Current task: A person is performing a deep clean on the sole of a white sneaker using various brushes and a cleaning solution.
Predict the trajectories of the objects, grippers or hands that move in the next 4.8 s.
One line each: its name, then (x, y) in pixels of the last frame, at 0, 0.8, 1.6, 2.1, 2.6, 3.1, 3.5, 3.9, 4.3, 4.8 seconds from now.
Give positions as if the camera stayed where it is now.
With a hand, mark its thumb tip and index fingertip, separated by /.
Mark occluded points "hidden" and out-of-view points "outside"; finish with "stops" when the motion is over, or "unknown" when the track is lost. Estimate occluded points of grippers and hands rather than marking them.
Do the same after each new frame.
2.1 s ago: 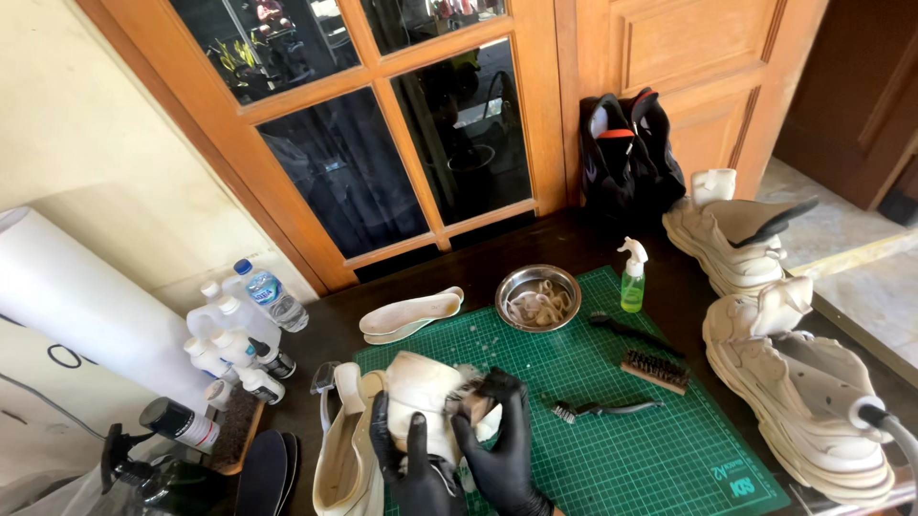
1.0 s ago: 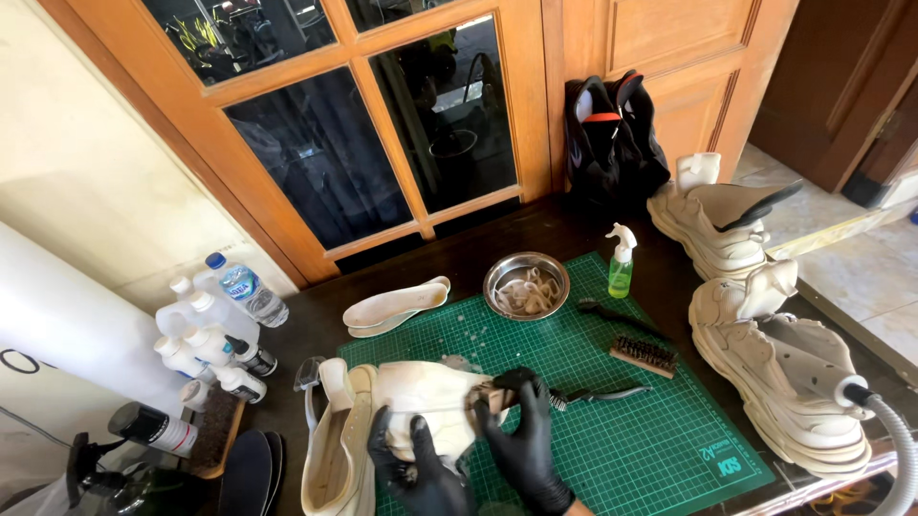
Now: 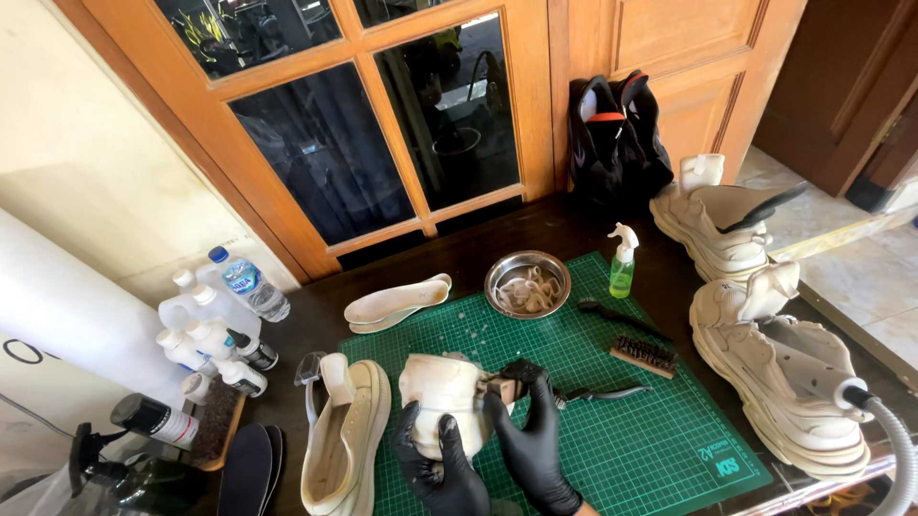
white platform sneaker: (445, 401) (450, 394) (486, 394) (491, 390) (484, 406) (466, 397) (472, 387) (480, 384) (473, 398) (474, 393)
wooden scrub brush with white bristles: (501, 390) (507, 399) (481, 375) (463, 350) (463, 405) (475, 411) (471, 373) (484, 339) (474, 381) (480, 346)
left hand: (448, 419)/(418, 407) (421, 409)/(415, 382) (477, 330)/(477, 317) (478, 316)/(476, 316) (473, 309)/(470, 301) (463, 312)/(462, 301) (458, 310)/(452, 302) (461, 318)/(457, 307) (471, 327)/(446, 306) (453, 335)/(443, 321)
right hand: (490, 392)/(496, 381) (489, 405)/(500, 384) (473, 397)/(457, 366) (451, 386)/(439, 359) (464, 435)/(449, 395) (471, 442)/(452, 410) (463, 409)/(442, 364) (470, 362)/(460, 333) (474, 413)/(453, 359) (466, 363)/(462, 344)

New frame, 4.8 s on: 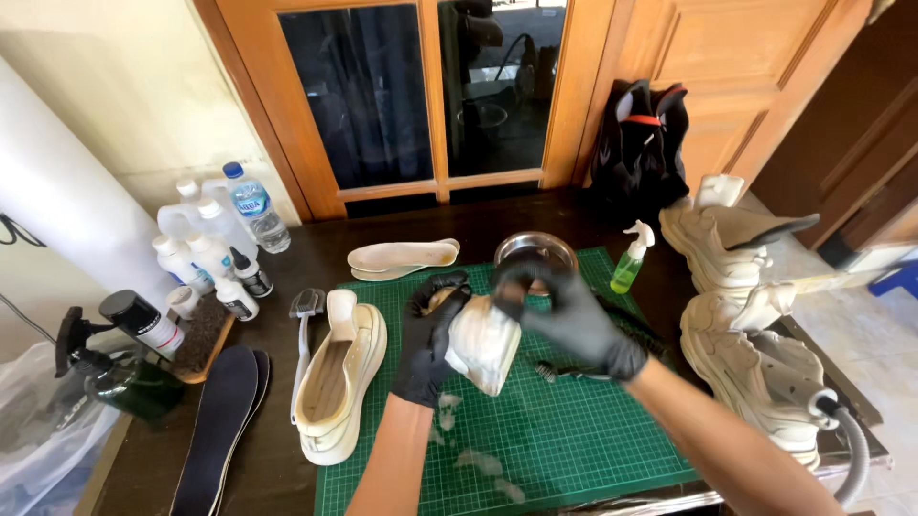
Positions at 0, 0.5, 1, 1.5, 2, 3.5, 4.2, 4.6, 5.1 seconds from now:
white platform sneaker: (482, 344) (469, 356) (445, 377) (463, 370) (493, 358) (481, 345) stops
wooden scrub brush with white bristles: (512, 294) (498, 319) (476, 342) (496, 324) (487, 348) (496, 298) (508, 289) (499, 297) (485, 295)
left hand: (472, 286)/(465, 272) (446, 308)/(439, 296) (423, 334)/(422, 323) (436, 327)/(439, 321) (491, 283)/(497, 277) (471, 286)/(475, 277) (465, 288)/(467, 277) (458, 290)/(464, 277) (468, 286)/(471, 275)
right hand: (496, 307)/(494, 290) (484, 302)/(480, 297) (464, 338)/(461, 327) (482, 321)/(477, 319) (471, 366)/(462, 325) (479, 314)/(481, 292) (496, 292)/(494, 278) (492, 289)/(488, 287) (477, 311)/(466, 282)

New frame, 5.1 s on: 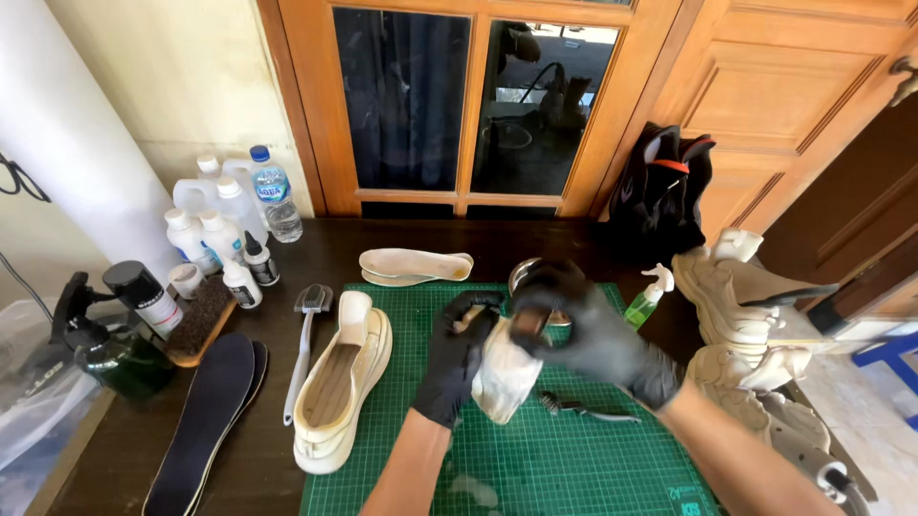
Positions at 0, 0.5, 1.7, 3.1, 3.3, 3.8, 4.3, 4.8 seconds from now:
white platform sneaker: (505, 371) (500, 378) (482, 427) (487, 389) (482, 393) (505, 377) (486, 376) (467, 386)
wooden scrub brush with white bristles: (529, 322) (519, 338) (516, 368) (521, 413) (513, 428) (535, 374) (507, 373) (497, 369)
left hand: (499, 309)/(503, 298) (508, 309)/(509, 285) (487, 326)/(491, 324) (497, 352)/(486, 338) (498, 354)/(460, 362) (500, 357)/(458, 384) (468, 362)/(440, 400) (439, 375)/(414, 409)
right hand: (519, 338)/(512, 307) (500, 352)/(498, 324) (500, 379)/(502, 351) (505, 449)/(501, 413) (499, 471)/(493, 434) (517, 393)/(519, 360) (491, 386)/(494, 358) (480, 380)/(485, 367)

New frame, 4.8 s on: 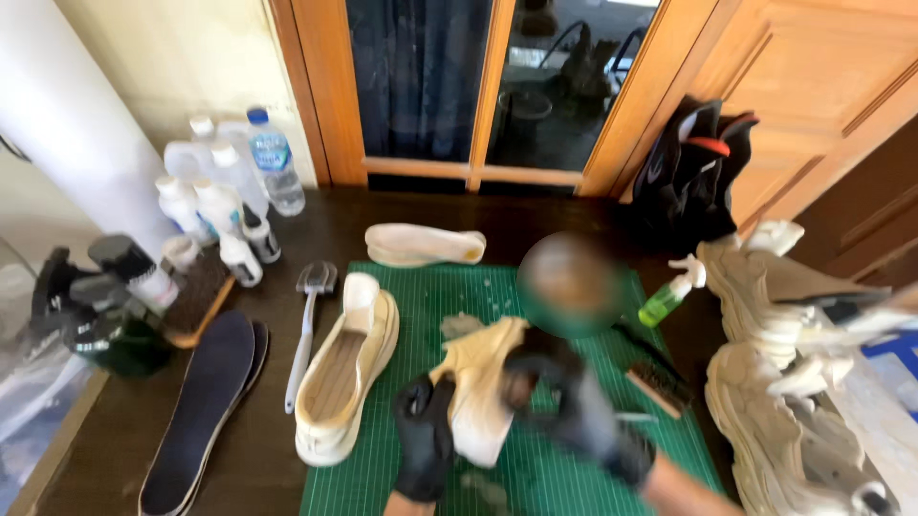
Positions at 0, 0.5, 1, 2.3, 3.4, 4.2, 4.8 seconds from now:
white platform sneaker: (480, 390) (480, 393) (482, 393) (491, 391) (498, 421) (480, 394) (480, 399)
wooden scrub brush with white bristles: (519, 384) (529, 349) (546, 323) (541, 391) (620, 369) (609, 369) (609, 369)
slim black detail brush with grey tip: (627, 417) (627, 417) (627, 417) (627, 417) (627, 417) (686, 283) (702, 273)
left hand: (450, 376)/(422, 412) (446, 381)/(414, 416) (443, 382)/(411, 416) (459, 378)/(425, 413) (492, 441)/(459, 460) (481, 417)/(467, 420) (476, 417)/(459, 442)
right hand: (500, 394)/(507, 382) (511, 358)/(514, 345) (526, 332)/(528, 320) (515, 407)/(510, 377) (633, 381)/(633, 362) (606, 303)/(591, 291) (588, 299)/(582, 293)

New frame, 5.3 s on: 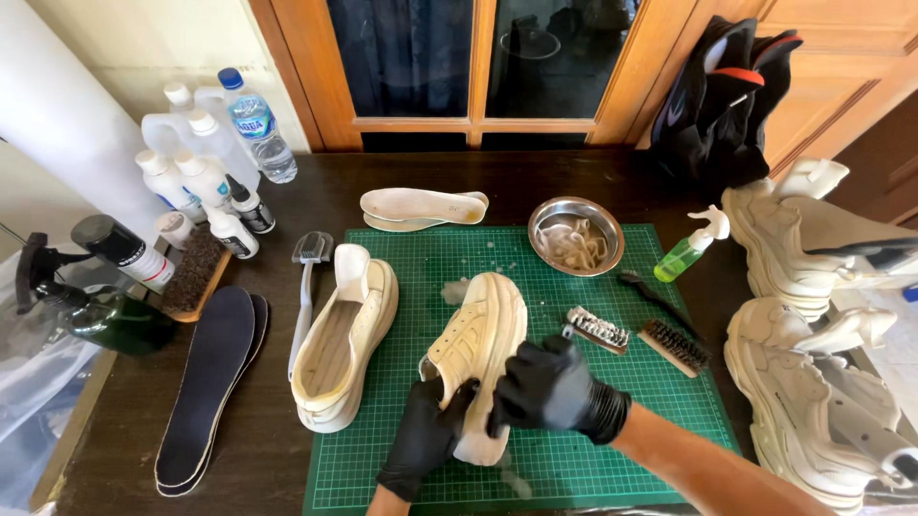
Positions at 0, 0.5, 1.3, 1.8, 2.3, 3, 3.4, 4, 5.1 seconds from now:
slim black detail brush with grey tip: (552, 351) (546, 326) (525, 329) (529, 328) (526, 340) (524, 354) (533, 329) (536, 332) (560, 323)
left hand: (476, 382)/(483, 376) (477, 381)/(485, 380) (478, 379)/(472, 407) (478, 379)/(480, 391) (478, 379)/(483, 376) (480, 381)/(485, 374) (486, 381)/(489, 376) (487, 381)/(490, 373) (482, 381)/(485, 364)
right hand: (509, 366)/(529, 365) (497, 340)/(528, 345) (495, 328)/(524, 328) (521, 310)/(536, 322) (500, 327)/(528, 325) (508, 325)/(536, 333) (511, 322)/(518, 334) (528, 320)/(539, 331) (566, 280)/(584, 309)

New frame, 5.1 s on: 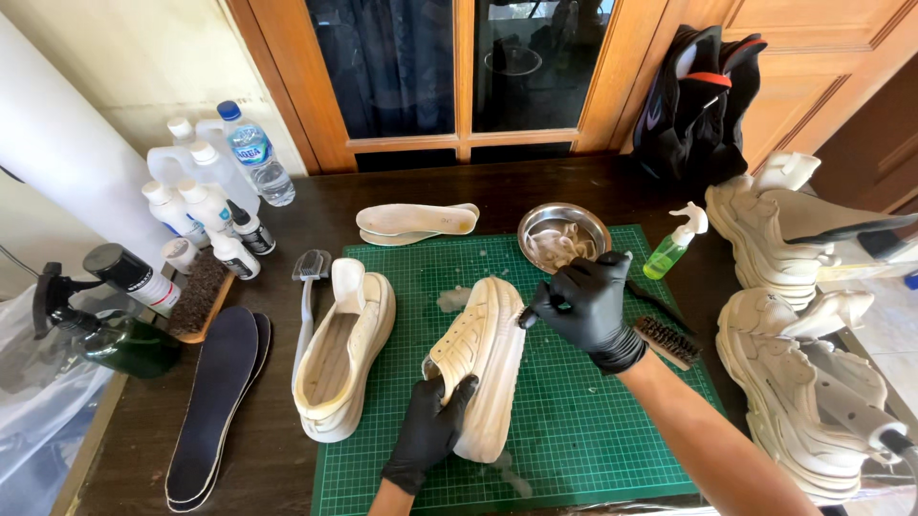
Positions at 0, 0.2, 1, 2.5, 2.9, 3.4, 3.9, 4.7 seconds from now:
white platform sneaker: (479, 365) (480, 366) (469, 356) (467, 351) (472, 351) (485, 351) (479, 321) (418, 377)
slim black detail brush with grey tip: (534, 314) (529, 322) (527, 342) (505, 341) (529, 329) (524, 363) (526, 365) (493, 367)
left hand: (474, 380)/(477, 365) (475, 381)/(479, 382) (472, 375)/(467, 354) (468, 364)/(464, 350) (470, 363)/(462, 346) (487, 328)/(479, 321) (487, 354)/(452, 307) (462, 392)/(437, 367)
right hand: (545, 277)/(563, 304) (530, 291)/(544, 315) (526, 308)/(544, 323) (505, 318)/(516, 329) (540, 298)/(550, 319) (527, 333)/(542, 351) (534, 333)/(544, 351) (509, 347)/(515, 370)

